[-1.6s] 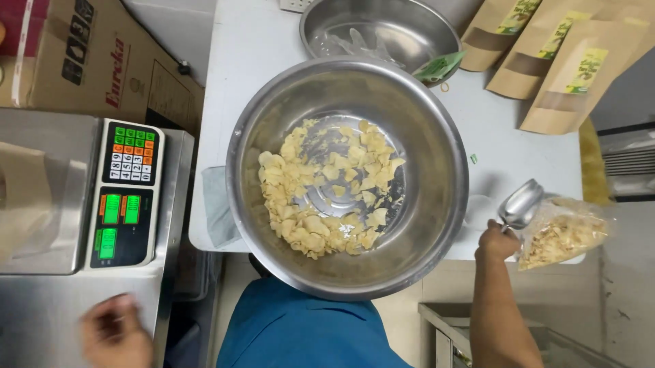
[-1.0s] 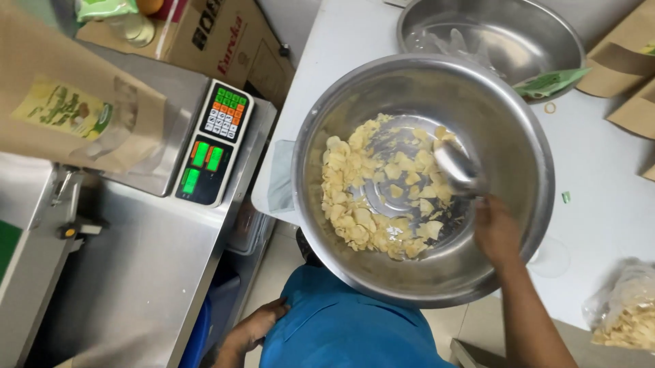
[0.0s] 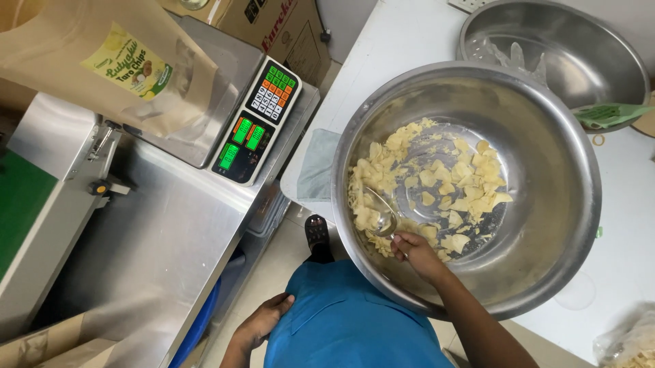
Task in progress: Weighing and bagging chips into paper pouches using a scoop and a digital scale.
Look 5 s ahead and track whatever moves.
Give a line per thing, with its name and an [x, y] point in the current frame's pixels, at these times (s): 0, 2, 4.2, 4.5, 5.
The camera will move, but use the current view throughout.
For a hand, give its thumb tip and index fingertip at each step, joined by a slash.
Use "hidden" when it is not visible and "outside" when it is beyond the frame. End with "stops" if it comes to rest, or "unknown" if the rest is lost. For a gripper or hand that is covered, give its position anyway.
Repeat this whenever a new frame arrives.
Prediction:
metal scoop: [379, 213] [427, 179] [504, 119] [466, 131] [404, 183]
kraft paper pouch with yellow label: [118, 63] [118, 63] [135, 46] [133, 38] [293, 164]
right hand: [397, 237]/[392, 246] [450, 216]/[442, 222] [536, 167]/[532, 197] [501, 174]/[500, 208] [476, 221]/[470, 207]

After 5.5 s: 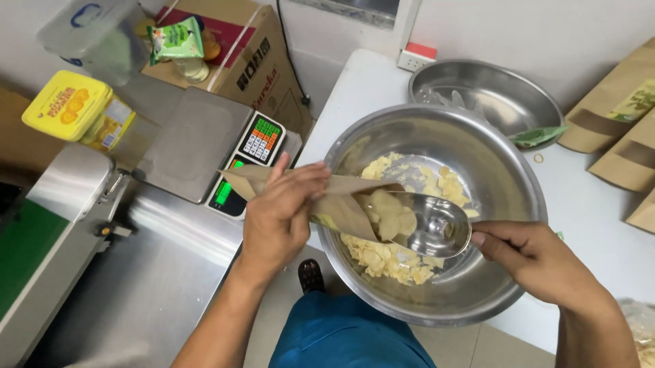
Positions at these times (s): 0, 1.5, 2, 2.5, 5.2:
kraft paper pouch with yellow label: [333, 204] [161, 109] [158, 113] [157, 116] outside
left hand: [309, 192]/[328, 186] [100, 123]/[108, 125] [88, 115]/[61, 107] [85, 121]/[64, 111] outside

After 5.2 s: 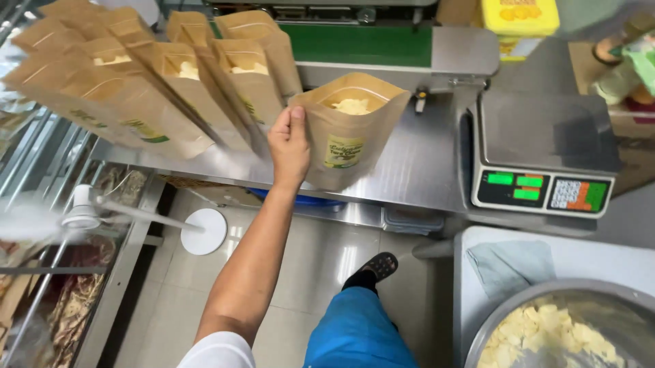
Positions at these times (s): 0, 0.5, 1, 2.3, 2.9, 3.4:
kraft paper pouch with yellow label: [348, 133] [267, 124] [263, 125] hidden hidden hidden
left hand: [296, 103]/[311, 118] [216, 94]/[224, 98] [239, 134]/[250, 141] [322, 274]/[306, 290] [348, 260]/[345, 263] [381, 257]/[383, 256]

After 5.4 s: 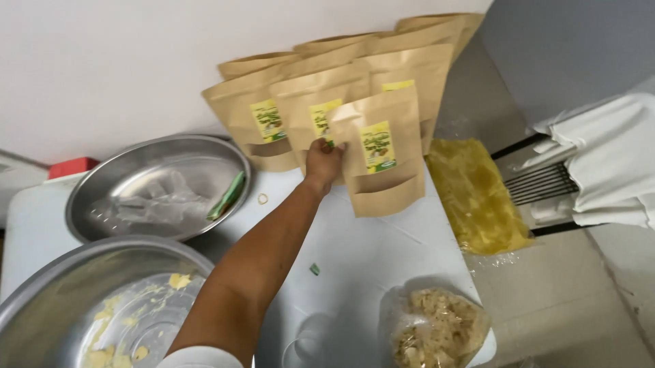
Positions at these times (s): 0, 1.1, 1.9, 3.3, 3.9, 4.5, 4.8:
metal scoop: hidden [339, 307] outside outside outside outside outside
kraft paper pouch with yellow label: [319, 118] hidden outside outside outside outside outside
clear plastic cup funnel: [319, 342] [319, 342] outside outside outside outside outside

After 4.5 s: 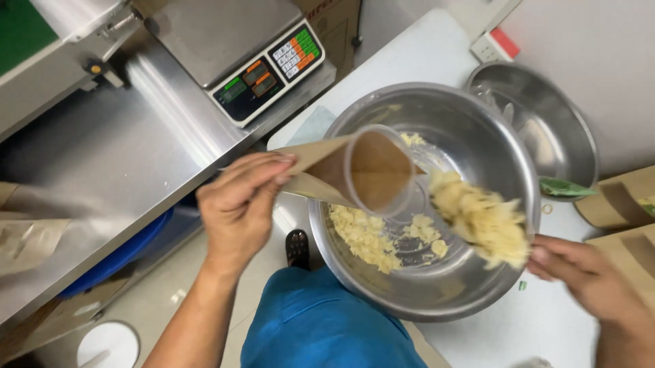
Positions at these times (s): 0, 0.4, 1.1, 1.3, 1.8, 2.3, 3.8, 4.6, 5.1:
metal scoop: [479, 218] [534, 194] [481, 232] [450, 249] [406, 201] [349, 234] hidden [371, 184] [354, 204]
kraft paper pouch with yellow label: [333, 176] [402, 178] [365, 170] [328, 160] [314, 174] [307, 161] [374, 173] [305, 174] [302, 170]
clear plastic cup funnel: [379, 171] [476, 183] [404, 134] [353, 121] [337, 140] [332, 122] [413, 154] [326, 148] [324, 141]
left hand: [285, 176]/[288, 167] [389, 186]/[401, 177] [316, 166]/[310, 153] [274, 162]/[271, 155] [255, 176]/[252, 170] [253, 168]/[250, 162] [332, 167]/[336, 157] [249, 178]/[246, 173] [249, 174]/[247, 168]
right hand: [536, 256]/[519, 240] [620, 208]/[601, 205] [503, 269]/[501, 255] [460, 279]/[461, 279] [413, 231]/[411, 221] [371, 259]/[365, 257] unknown

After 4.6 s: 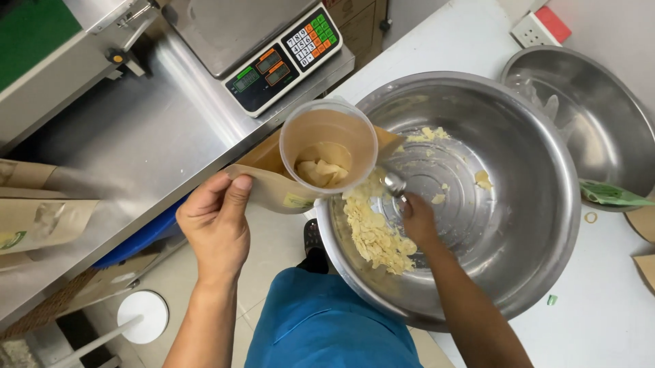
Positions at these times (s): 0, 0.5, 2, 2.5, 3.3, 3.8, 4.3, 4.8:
metal scoop: [387, 182] [368, 201] [547, 118] [422, 232] [401, 218] [387, 243] [401, 254] [396, 272]
kraft paper pouch with yellow label: [302, 176] [299, 173] [332, 189] [317, 175] [325, 174] [326, 175] stops
clear plastic cup funnel: [327, 148] [325, 141] [373, 165] [354, 155] [357, 149] [361, 150] [362, 154] [364, 158]
left hand: [243, 179]/[240, 173] [242, 175]/[240, 169] [285, 179]/[288, 168] [268, 167]/[266, 159] [271, 162]/[270, 155] [272, 165]/[269, 158] [274, 166]/[271, 158] [275, 169]/[274, 160]
right hand: [408, 201]/[405, 192] [383, 222]/[383, 214] outside/[624, 154] [450, 255]/[448, 249] [428, 237]/[425, 229] [413, 256]/[408, 250] [434, 267]/[428, 259] [429, 281]/[420, 276]

